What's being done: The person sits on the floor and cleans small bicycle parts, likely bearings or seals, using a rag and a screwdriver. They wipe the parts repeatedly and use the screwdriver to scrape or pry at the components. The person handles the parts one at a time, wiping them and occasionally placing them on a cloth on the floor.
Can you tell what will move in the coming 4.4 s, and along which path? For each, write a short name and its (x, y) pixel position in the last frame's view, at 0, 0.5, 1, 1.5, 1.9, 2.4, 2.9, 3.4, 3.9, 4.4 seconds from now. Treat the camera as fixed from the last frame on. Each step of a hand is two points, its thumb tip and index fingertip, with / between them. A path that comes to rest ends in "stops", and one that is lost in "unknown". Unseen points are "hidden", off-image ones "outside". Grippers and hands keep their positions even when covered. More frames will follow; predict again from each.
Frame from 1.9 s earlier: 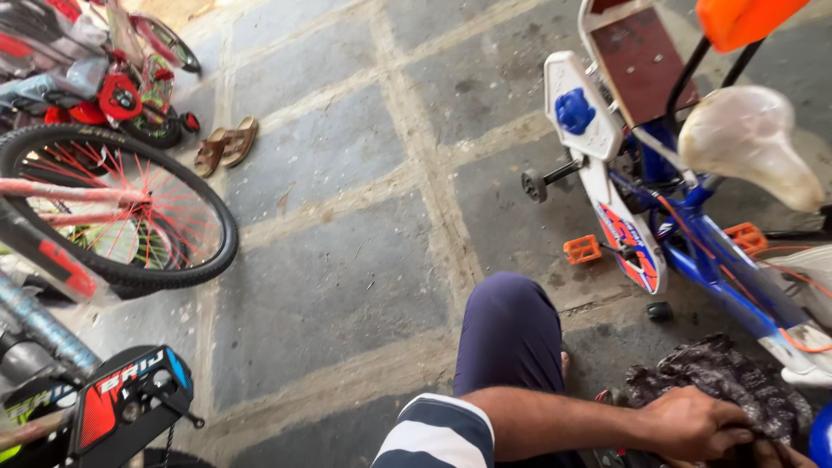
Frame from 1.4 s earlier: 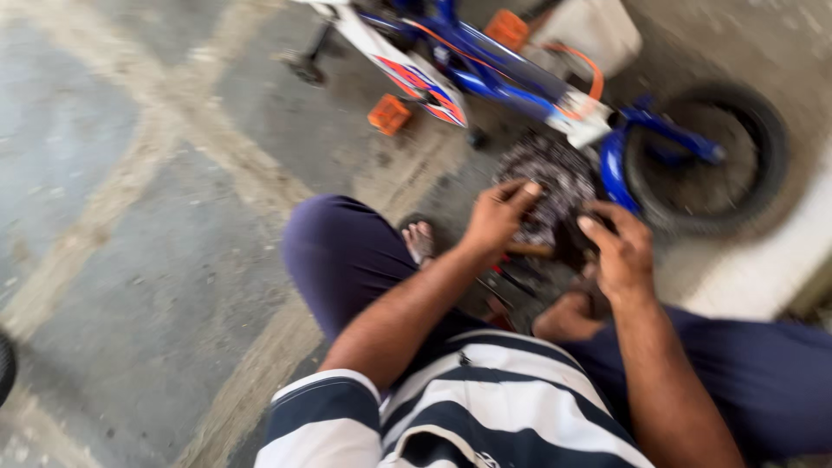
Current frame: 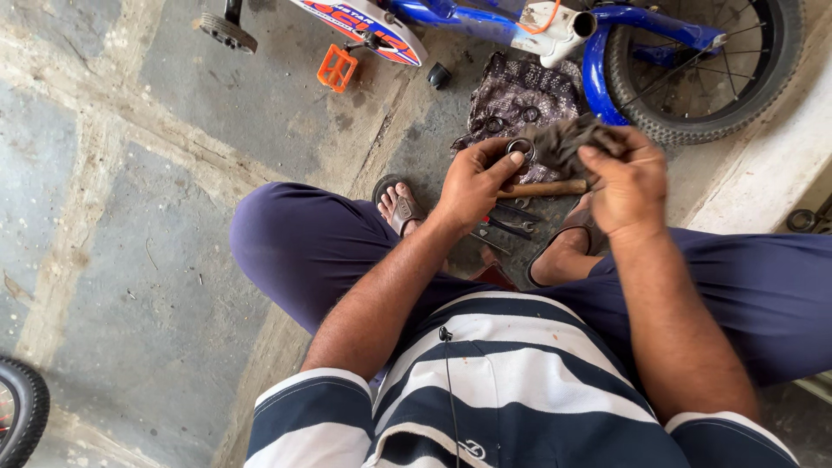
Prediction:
dirty brown rag: (572, 140) (550, 165) (580, 141) (545, 146) (543, 162) (536, 139) (555, 172) (532, 168) (582, 119) (542, 162)
thin metal bearing ring: (520, 151) (526, 159) (521, 155) (522, 155) (525, 158) (514, 124) (514, 133) (524, 156) (518, 134) (530, 137)
left hand: (520, 156)/(528, 146) (519, 168)/(519, 153) (523, 163)/(527, 153) (523, 158)/(524, 152) (523, 171)/(519, 163) (505, 125)/(516, 128) (511, 136)/(516, 132) (520, 164)/(521, 145) (515, 138)/(524, 139) (526, 154)/(531, 129)
right hand: (585, 146)/(600, 126) (534, 171)/(544, 160) (572, 147)/(588, 126) (541, 167)/(545, 139) (539, 164)/(540, 155) (553, 153)/(556, 141) (557, 138)/(561, 130) (538, 157)/(542, 150) (598, 115)/(616, 114) (541, 165)/(545, 137)

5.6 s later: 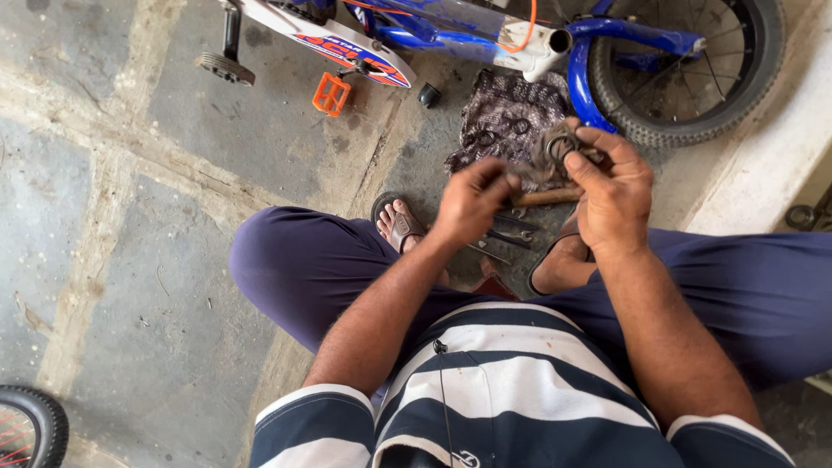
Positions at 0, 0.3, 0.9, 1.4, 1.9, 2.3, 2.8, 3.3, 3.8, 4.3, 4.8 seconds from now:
dirty brown rag: (549, 156) (512, 184) (531, 178) (513, 175) (549, 176) (539, 189) (498, 224) hidden hidden hidden (508, 224)
thin metal bearing ring: (562, 149) (512, 167) (539, 159) (528, 167) (530, 169) (529, 179) (483, 139) (475, 135) (496, 136) (520, 138) (526, 132)
screwdriver with orange handle: (489, 255) (489, 255) (489, 255) (489, 255) (489, 255) (489, 255) (489, 255) (496, 237) (503, 220) (509, 203) (685, 142)
left hand: (519, 180)/(521, 179) (510, 165)/(503, 165) (521, 178)/(515, 169) (502, 157)/(498, 136) (531, 192)/(529, 145) (530, 202)/(532, 157) (495, 160)/(480, 123) (479, 154)/(479, 137) (514, 154)/(509, 137) (515, 157)/(522, 122) (516, 150)/(526, 108)
right hand: (571, 154)/(581, 132) (520, 181)/(518, 163) (550, 165)/(549, 151) (539, 172)/(545, 155) (555, 179)/(555, 154) (548, 191)/(544, 171) (502, 218)/(493, 207) (473, 269)/(461, 251) (465, 268)/(458, 257) (518, 227)/(516, 226) (606, 171)/(616, 157)

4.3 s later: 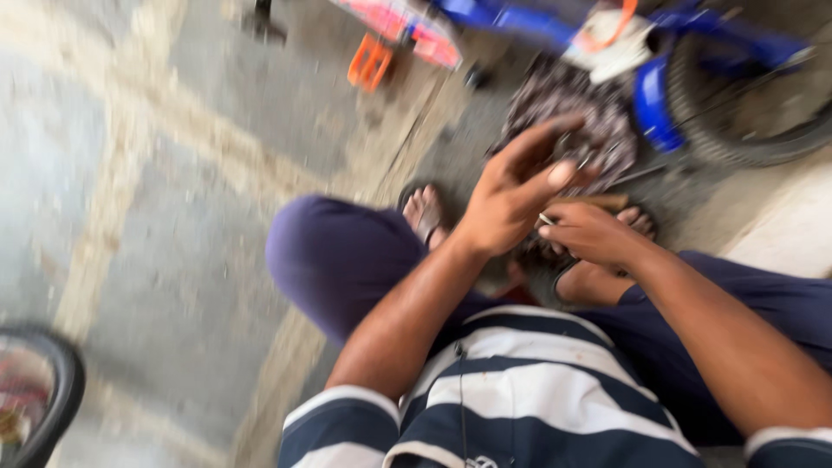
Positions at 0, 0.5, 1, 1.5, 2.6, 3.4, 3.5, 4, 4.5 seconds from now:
thin metal bearing ring: (572, 146) (579, 137) (591, 153) (597, 170) (591, 175) (590, 184) (590, 186) (594, 193) (602, 193)
screwdriver with orange handle: (549, 221) (828, 235) (798, 287) (778, 298) (830, 311) (779, 328) (790, 315) (791, 302) (812, 310)
left hand: (564, 170)/(576, 126) (564, 158)/(583, 109) (584, 177)/(594, 126) (587, 192)/(605, 144) (566, 161)/(612, 162) (566, 170)/(610, 178) (567, 172)/(609, 178) (574, 182)/(613, 181) (585, 186)/(622, 177)
right hand: (543, 229)/(541, 228) (670, 198)/(685, 184) (658, 199)/(677, 192) (648, 203)/(663, 198) (658, 229)/(668, 221) (629, 240)/(637, 236) (632, 239)/(639, 231) (640, 219)/(657, 211) (649, 218)/(672, 210)

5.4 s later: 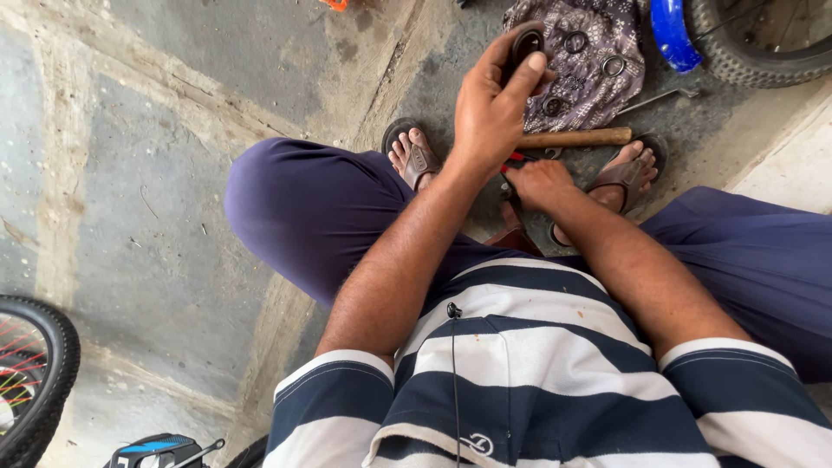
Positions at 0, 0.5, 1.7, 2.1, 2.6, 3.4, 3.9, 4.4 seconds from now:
dirty brown rag: hidden hidden (569, 118) (603, 97) (582, 108) (575, 122) (602, 107) (640, 66)
thin metal bearing ring: (528, 47) (527, 63) (562, 99) (555, 81) (563, 100) (569, 95) (562, 76) (569, 76)
screwdriver with orange handle: (555, 165) (511, 151) (538, 147) stops
left hand: (537, 59)/(539, 28) (543, 68)/(545, 54) (553, 117)/(566, 89) (559, 95)/(563, 72) (562, 115)/(569, 83) (566, 107)/(570, 83) (553, 72)/(571, 68) (562, 77)/(575, 74)
right hand: (514, 196)/(514, 183) (531, 195)/(526, 182) (576, 101)/(576, 89) (631, 75)/(635, 56) (581, 96)/(581, 83) (578, 102)/(578, 96) (608, 105)/(616, 78) (646, 84)/(664, 66)

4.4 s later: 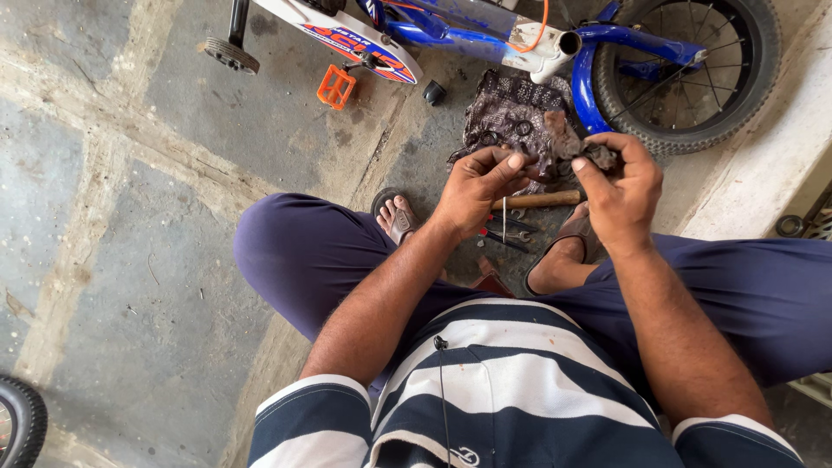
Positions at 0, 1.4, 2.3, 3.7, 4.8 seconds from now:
dirty brown rag: (572, 147) (560, 157) (542, 165) (513, 219) (492, 247)
thin metal bearing ring: (523, 157) (566, 156) (547, 167) (505, 156) (479, 169)
left hand: (516, 157)/(528, 157) (520, 172)/(529, 156) (501, 197)/(512, 150) (500, 164)/(499, 163) (493, 169)/(480, 155)
right hand: (580, 160)/(591, 147) (569, 164)/(584, 142) (561, 170)/(567, 157) (514, 210)/(514, 202) (537, 174)/(546, 156)

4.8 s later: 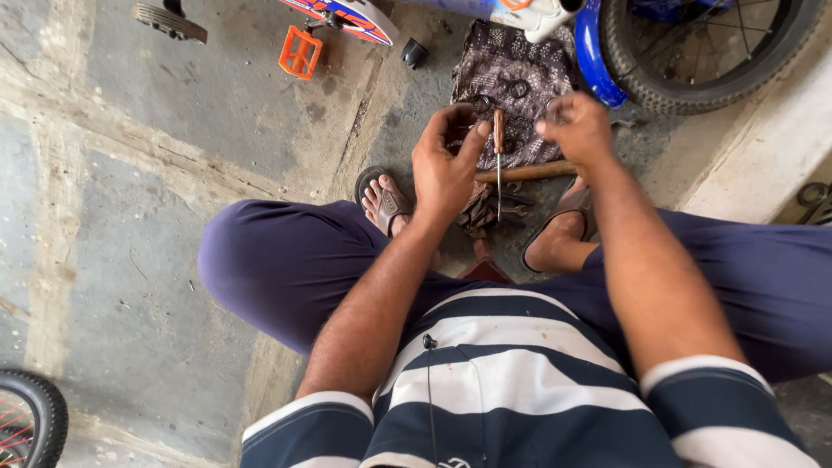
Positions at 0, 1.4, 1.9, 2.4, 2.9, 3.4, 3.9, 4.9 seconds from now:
dirty brown rag: (484, 212) (484, 212) (484, 212) (528, 178) (589, 129) (560, 126) (556, 154) (569, 124)
dark metal headset cup: hidden (515, 121) (516, 112) (509, 101) (535, 99) (545, 120) (544, 125) (526, 126)
left hand: (484, 125)/(469, 109) (492, 119)/(482, 97) (528, 133)/(506, 90) (524, 124)/(506, 80) (546, 125)/(536, 75) (541, 140)/(549, 103) (548, 147)/(559, 100) (507, 112)/(528, 121)
right hand: (534, 123)/(544, 102) (515, 121)/(511, 117) (523, 126)/(520, 121) (490, 213)/(479, 195) (606, 144)/(598, 130) (550, 146)/(552, 130) (604, 107)/(583, 97) (568, 123)/(570, 104)

